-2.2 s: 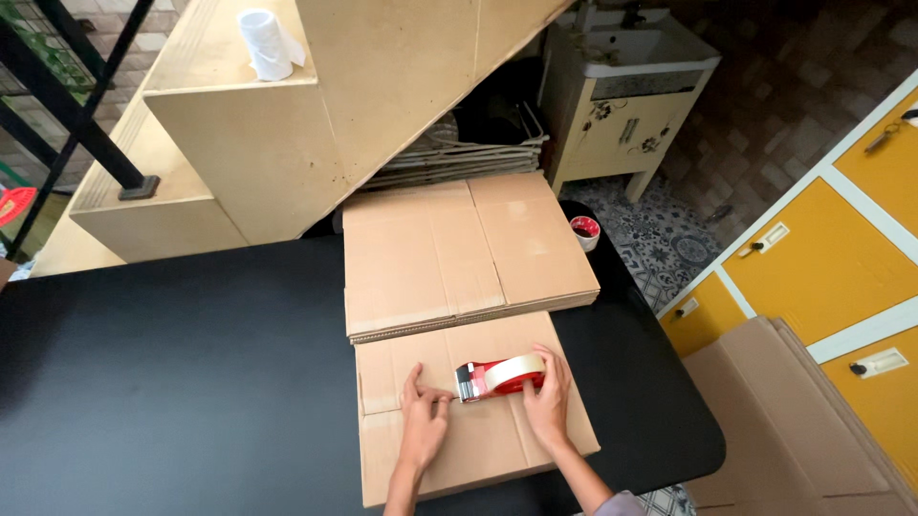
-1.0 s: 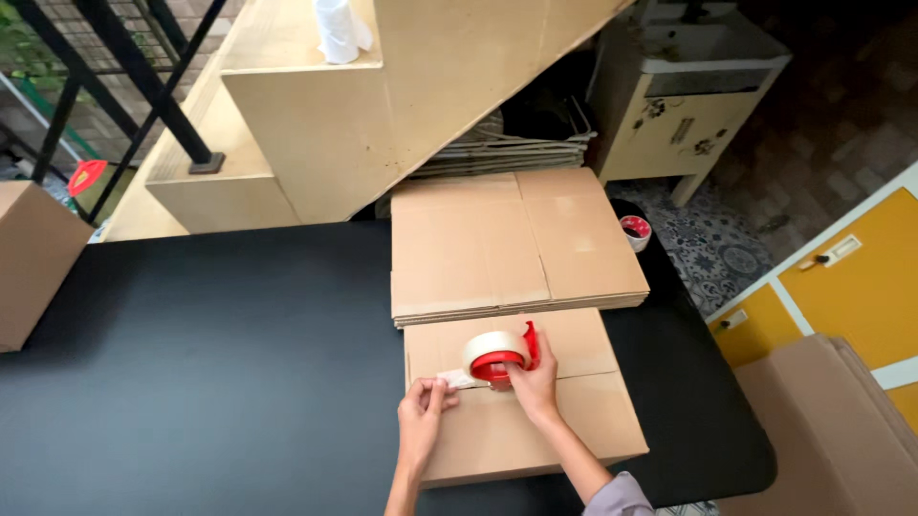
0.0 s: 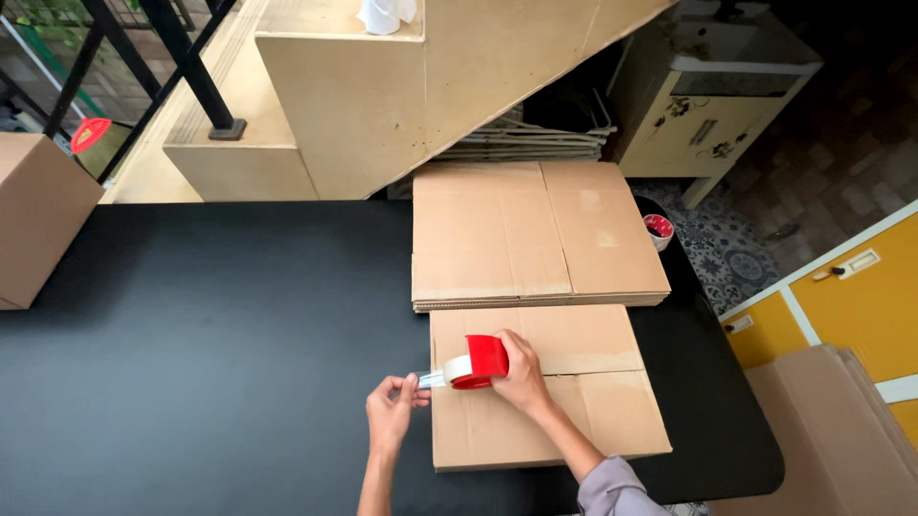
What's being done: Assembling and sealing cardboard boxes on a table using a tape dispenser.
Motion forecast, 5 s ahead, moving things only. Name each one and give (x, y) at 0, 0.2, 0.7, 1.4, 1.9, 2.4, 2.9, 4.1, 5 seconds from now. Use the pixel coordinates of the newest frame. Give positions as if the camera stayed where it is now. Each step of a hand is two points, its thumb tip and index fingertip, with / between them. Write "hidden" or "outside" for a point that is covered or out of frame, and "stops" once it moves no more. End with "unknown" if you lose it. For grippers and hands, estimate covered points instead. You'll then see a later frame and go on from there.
red tape dispenser: (476, 363) (473, 363) (471, 364) (469, 365) (468, 364) (489, 362) (513, 359) (664, 360) (666, 377)
left hand: (410, 379)/(415, 389) (411, 379)/(416, 391) (424, 383)/(421, 385) (414, 416)/(428, 388) (483, 408)/(419, 351) (487, 404)/(417, 350) (486, 404)/(418, 349) (486, 405)/(427, 351) (484, 408)/(433, 351)
right hand: (494, 369)/(489, 350) (491, 369)/(487, 350) (490, 373)/(485, 351) (489, 373)/(483, 350) (481, 370)/(482, 352) (507, 368)/(503, 347) (529, 370)/(528, 346) (687, 362)/(679, 343) (672, 393)/(672, 365)

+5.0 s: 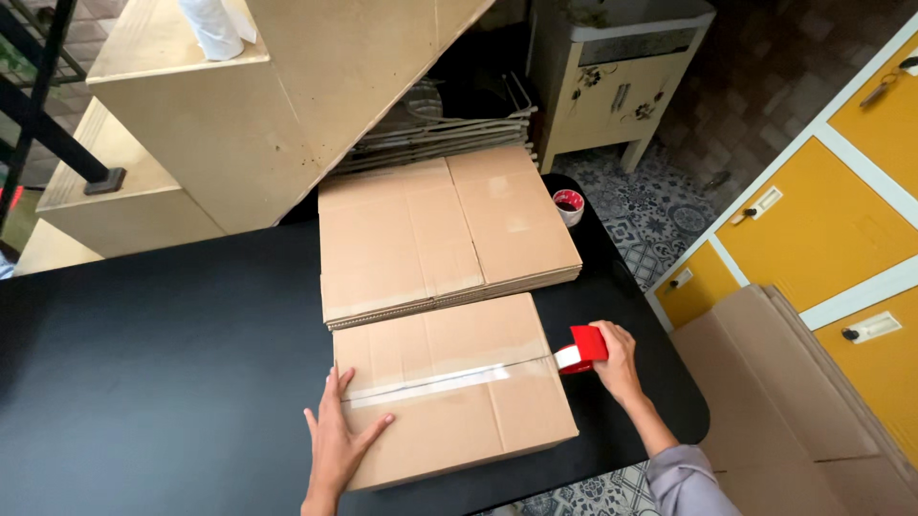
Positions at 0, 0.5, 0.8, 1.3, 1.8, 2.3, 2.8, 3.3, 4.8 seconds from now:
red tape dispenser: (582, 350) (579, 350) (577, 350) (579, 355) (572, 362) (592, 367) (595, 366) (578, 364) (576, 357)
left hand: (392, 419)/(334, 372) (406, 413)/(381, 387) (492, 397)/(471, 360) (560, 392)/(550, 351) (556, 396)/(543, 355) (556, 399)/(545, 355) (576, 383)/(558, 340) (582, 376)/(565, 346) (563, 355)/(558, 351)
right hand: (591, 364)/(584, 337) (579, 346)/(580, 320) (577, 343)/(592, 324) (575, 343)/(581, 335) (568, 354)/(579, 361) (598, 367)/(593, 375) (591, 369)/(577, 377) (576, 389)/(616, 354) (563, 368)/(564, 338)

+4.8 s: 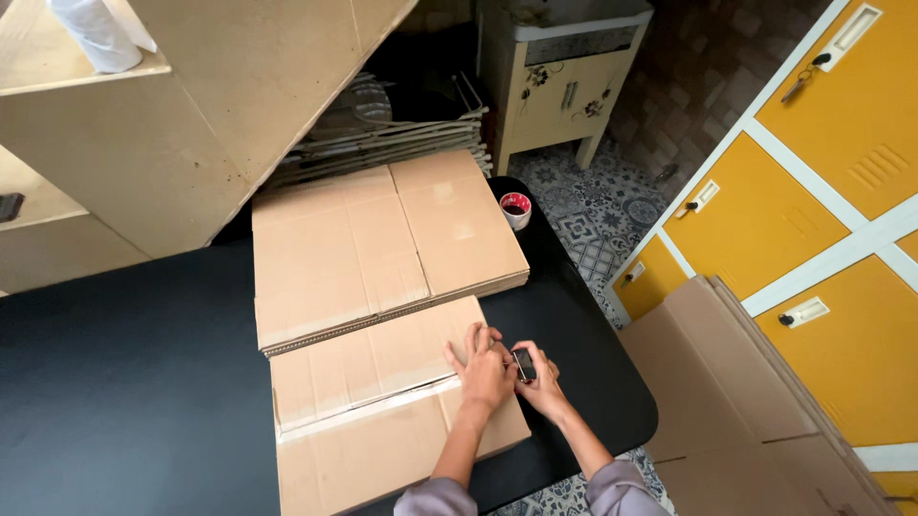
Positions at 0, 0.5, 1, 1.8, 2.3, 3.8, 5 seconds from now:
red tape dispenser: (526, 367) (526, 369) (547, 368) stops
left hand: (512, 367)/(507, 363) (512, 368)/(507, 365) (507, 364)/(502, 362) (322, 440)/(301, 418) (325, 436)/(297, 413) (328, 438)/(293, 414) (311, 474)/(309, 428)
right hand: (514, 379)/(513, 349) (513, 385)/(514, 354) (520, 386)/(520, 357) (520, 380)/(516, 366) (508, 360)/(504, 364) (503, 390)/(506, 365) (477, 382)/(481, 346)

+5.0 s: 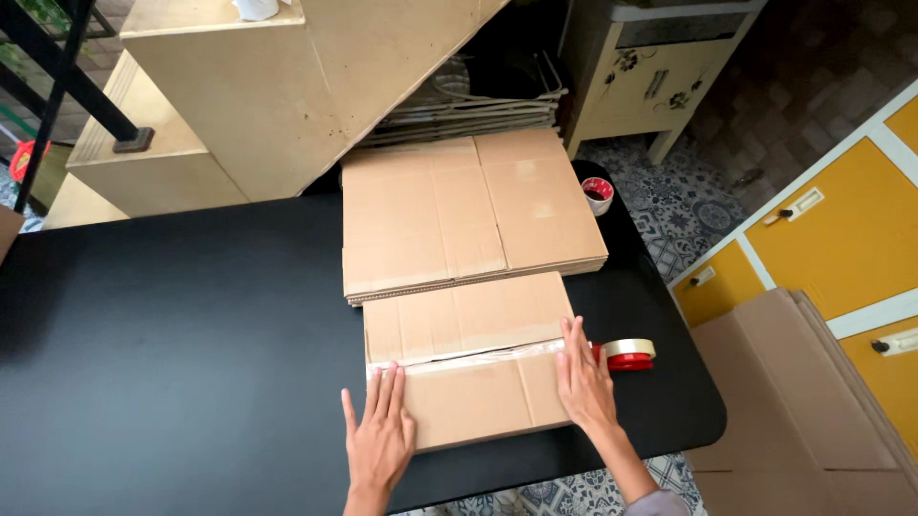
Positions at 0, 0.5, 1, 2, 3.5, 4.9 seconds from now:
closed cardboard box: (470, 361) (465, 361) (397, 387) (154, 398) (73, 311) (85, 250)
left hand: (400, 416)/(401, 374) (418, 396)/(400, 372) (386, 445)/(369, 414) outside outside outside
right hand: (562, 357)/(569, 323) (544, 370)/(552, 335) (485, 424)/(475, 392) (211, 455)/(197, 424) (29, 409)/outside (15, 350)/outside

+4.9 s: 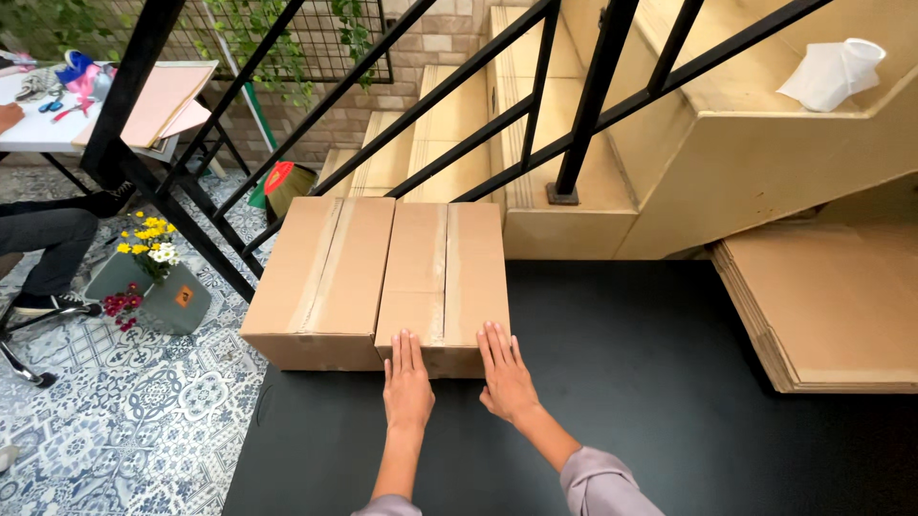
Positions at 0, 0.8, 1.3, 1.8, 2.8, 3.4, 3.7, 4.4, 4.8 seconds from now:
left hand: (415, 383)/(414, 339) (417, 373)/(412, 330) (416, 378)/(416, 330) (449, 375)/(449, 331) (817, 398)/(823, 367) (831, 386)/(824, 353) (828, 385)/(834, 364) (830, 386)/(824, 348) (830, 358)/(824, 344)
right hand: (488, 390)/(482, 336) (485, 382)/(479, 327) (493, 379)/(479, 325) (503, 382)/(489, 335) (916, 429)/(898, 386) outside outside (872, 376)/(851, 352) (863, 381)/(848, 353)

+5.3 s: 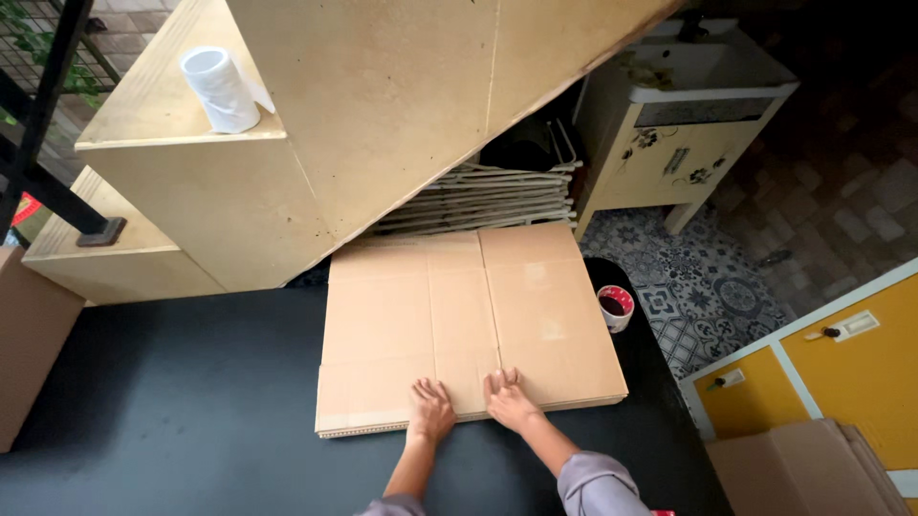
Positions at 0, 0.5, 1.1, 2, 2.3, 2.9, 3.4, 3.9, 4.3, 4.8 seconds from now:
foldable cardboard box with loose flaps: (466, 324) (458, 332) (454, 367) (492, 359) (467, 353) (434, 365) (444, 374) (432, 376) (430, 376) (477, 398)
left hand: (447, 400)/(441, 379) (439, 386)/(435, 377) (451, 389)/(456, 378) (414, 319)/(400, 282) (347, 308)/(338, 273) (311, 317)/(290, 295) (324, 339)/(294, 311) (366, 335)/(326, 328) (377, 339)/(343, 306) (427, 365)/(410, 312)
right hand: (491, 400)/(485, 379) (495, 405)/(484, 381) (478, 433)/(494, 432) (557, 316)/(580, 266) (570, 293)/(578, 229) (567, 313)/(567, 246) (569, 304)/(559, 267) (468, 337)/(508, 283) (499, 347)/(510, 287) (541, 378)/(552, 320)

